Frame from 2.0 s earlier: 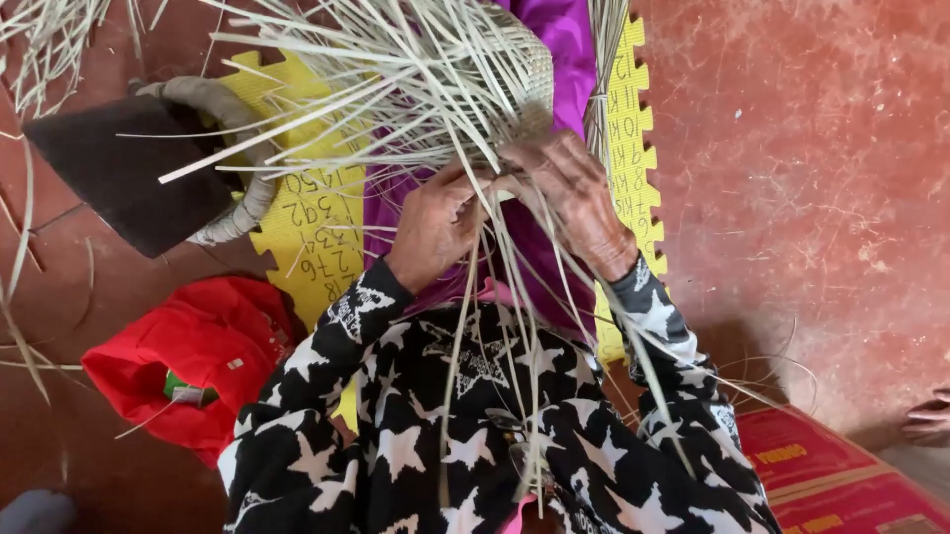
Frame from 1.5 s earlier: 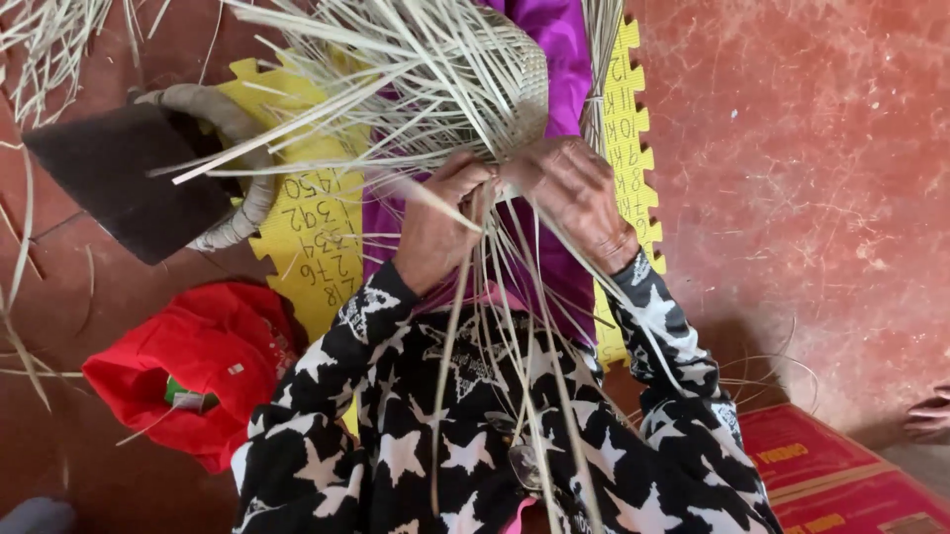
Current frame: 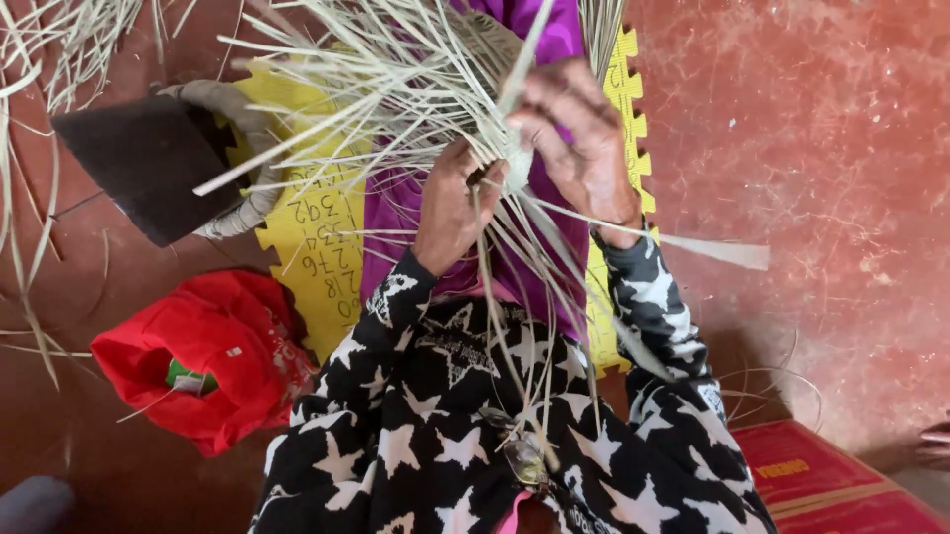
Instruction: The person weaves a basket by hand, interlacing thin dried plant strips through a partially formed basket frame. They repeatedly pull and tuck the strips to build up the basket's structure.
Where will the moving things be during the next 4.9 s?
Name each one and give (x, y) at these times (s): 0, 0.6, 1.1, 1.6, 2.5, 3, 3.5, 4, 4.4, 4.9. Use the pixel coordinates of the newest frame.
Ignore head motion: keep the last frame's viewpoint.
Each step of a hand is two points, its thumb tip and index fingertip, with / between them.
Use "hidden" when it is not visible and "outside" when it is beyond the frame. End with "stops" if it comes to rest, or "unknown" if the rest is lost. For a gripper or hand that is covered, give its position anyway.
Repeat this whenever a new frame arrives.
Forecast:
partially woven straw basket: (468, 92) (479, 83) (482, 91) (475, 103) (473, 106) (466, 110) (470, 105) (467, 103) (440, 94) (438, 90)
left hand: (504, 165)/(505, 147) (496, 161)/(495, 156) (491, 153)/(490, 159) (488, 124)/(459, 161) (455, 168)/(447, 171) (461, 183)/(452, 195) (466, 184)/(457, 199) (448, 169)/(443, 178) (404, 100)/(408, 108) (413, 80)/(388, 121)
right hand: (509, 117)/(509, 85) (597, 227)/(517, 113) (681, 135)/(591, 162) (486, 191)/(477, 204) (468, 200)/(465, 218) (455, 217)/(459, 248) (465, 216)/(482, 250) (460, 210)/(466, 227) (432, 219)/(435, 189) (462, 219)/(448, 185)

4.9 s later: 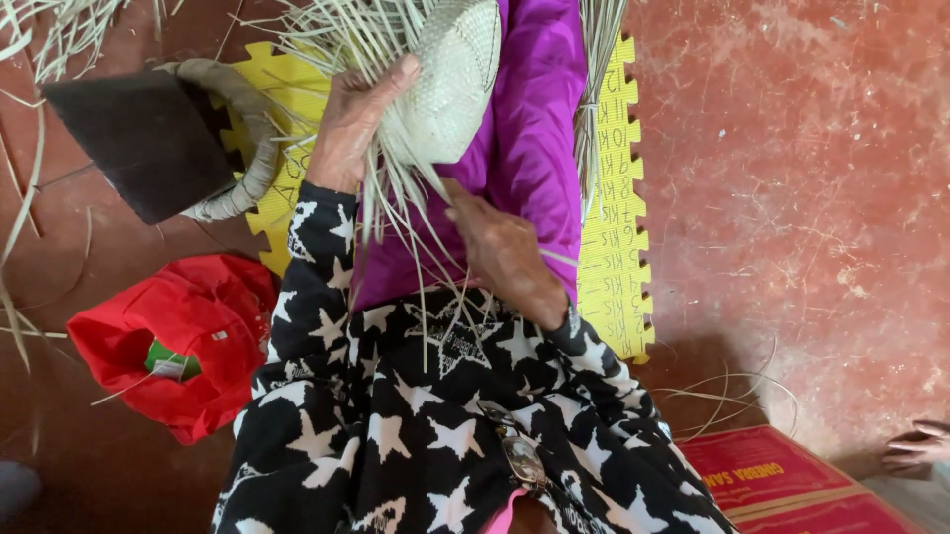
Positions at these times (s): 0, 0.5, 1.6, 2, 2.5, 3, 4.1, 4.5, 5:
partially woven straw basket: (439, 82) (490, 72) (472, 75) (470, 77) (477, 75) (469, 80) (471, 76) (480, 82) (478, 90)
left hand: (415, 69)/(388, 110) (492, 107)/(487, 74) (481, 127)/(471, 106) (478, 126)/(463, 98) (484, 116)/(472, 128) (447, 143)/(457, 133) (470, 134)/(460, 114) (381, 135)/(366, 128) (455, 154)/(455, 156)
right hand: (457, 211)/(444, 177) (537, 218)/(527, 196) (506, 133)/(475, 100) (500, 128)/(470, 111) (475, 132)/(467, 144) (477, 117)/(472, 106) (488, 120)/(486, 119) (507, 102)/(511, 113) (488, 126)/(501, 122)

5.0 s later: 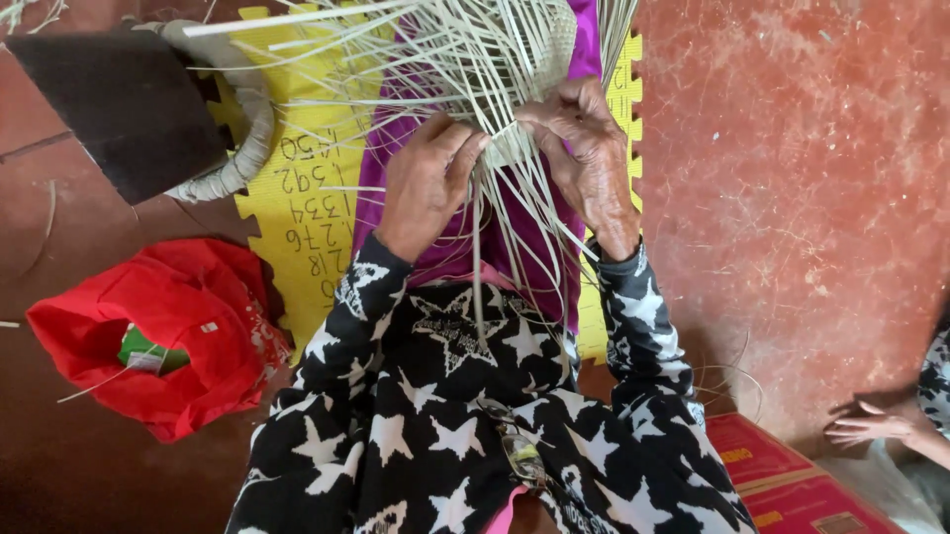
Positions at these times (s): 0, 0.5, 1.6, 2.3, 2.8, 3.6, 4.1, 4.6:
left hand: (481, 143)/(479, 145) (480, 148)/(483, 155) (487, 164)/(496, 162) (487, 158)/(495, 157) (488, 162)/(495, 159) (484, 155)/(493, 152) (481, 144)/(480, 145) (479, 159)/(498, 161)
right hand: (525, 116)/(541, 113) (532, 120)/(535, 108) (518, 153)/(512, 153) (524, 136)/(523, 117) (503, 142)/(498, 145) (486, 148)/(491, 145) (499, 145)/(496, 147) (500, 156)/(498, 157)

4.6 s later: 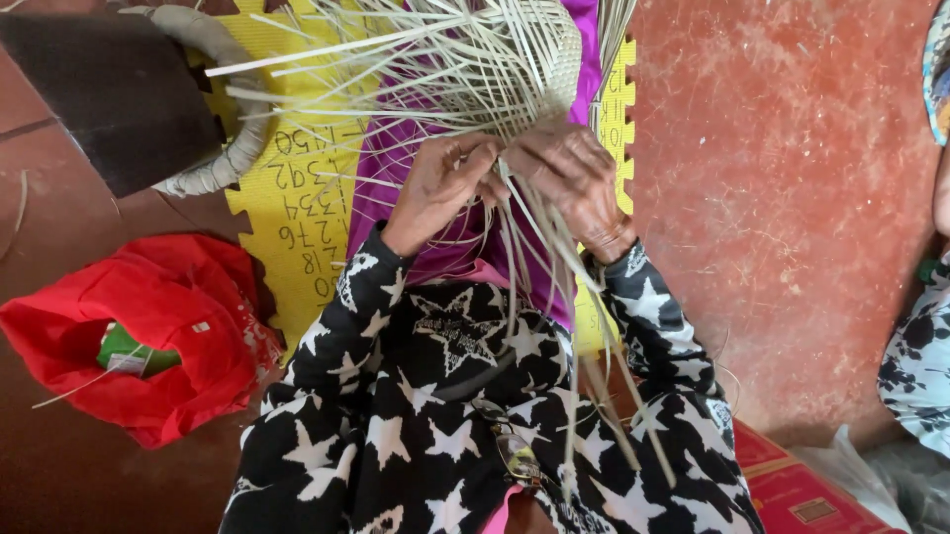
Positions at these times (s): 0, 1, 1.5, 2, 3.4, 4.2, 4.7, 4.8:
left hand: (493, 160)/(509, 162) (498, 153)/(510, 152) (510, 144)/(514, 152) (511, 150)/(521, 150) (518, 127)/(514, 130) (506, 132)/(513, 117) (524, 133)/(513, 118) (534, 136)/(513, 121)
right hand: (514, 158)/(512, 159) (525, 151)/(515, 149) (540, 153)/(538, 147) (526, 142)/(534, 128) (564, 142)/(565, 114) (541, 118)/(552, 99) (551, 119)/(544, 106) (549, 119)/(547, 109)

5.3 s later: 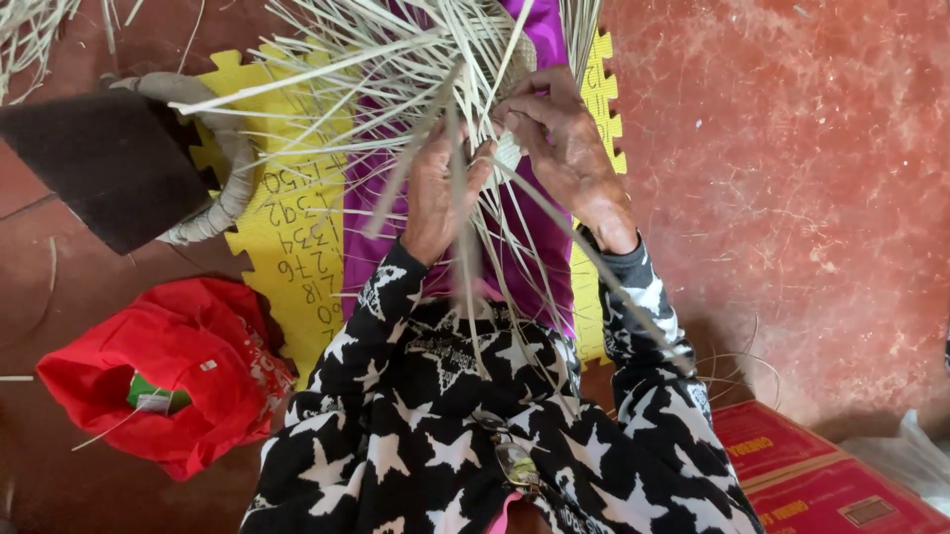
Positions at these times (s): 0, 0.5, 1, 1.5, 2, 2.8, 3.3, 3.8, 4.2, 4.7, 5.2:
left hand: (491, 157)/(476, 109) (493, 149)/(475, 147) (495, 161)/(495, 153) (496, 159)/(493, 144) (505, 146)/(497, 151) (482, 113)/(453, 149) (450, 152)/(448, 164) (438, 135)/(448, 145) (479, 150)/(482, 157) (484, 142)/(466, 122) (480, 141)/(448, 137)
right hand: (504, 122)/(498, 116) (486, 144)/(493, 139) (477, 139)/(489, 126) (507, 162)/(503, 166) (539, 143)/(513, 167) (465, 198)/(467, 215) (453, 186)/(458, 211) (459, 186)/(463, 218) (460, 197)/(468, 227) (490, 148)/(464, 134) (490, 135)/(475, 120)

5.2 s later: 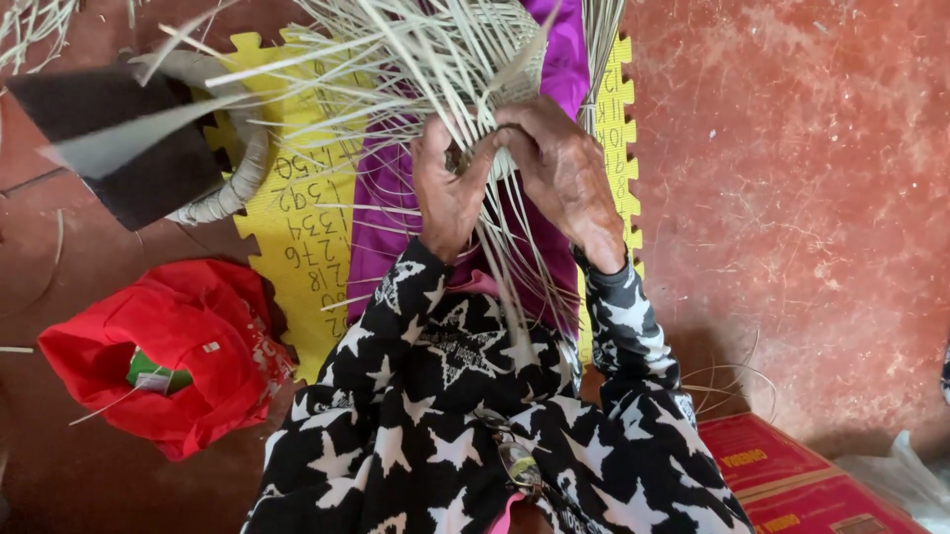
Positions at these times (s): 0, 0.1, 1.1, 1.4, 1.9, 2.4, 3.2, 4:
partially woven straw basket: (485, 82) (488, 82) (489, 83) (485, 92) (480, 88) (480, 99) (477, 88) (463, 98)
left hand: (502, 137)/(471, 131) (506, 135)/(468, 159) (467, 137)/(467, 130) (442, 178)/(431, 176) (400, 134)/(414, 122) (432, 230)/(437, 218) (491, 136)/(470, 131) (457, 155)/(450, 139)
right hand: (513, 132)/(499, 116) (511, 128)/(507, 124) (568, 228)/(512, 134) (497, 123)/(491, 110) (504, 122)/(489, 111) (498, 125)/(494, 120) (502, 132)/(507, 126) (483, 133)/(497, 140)

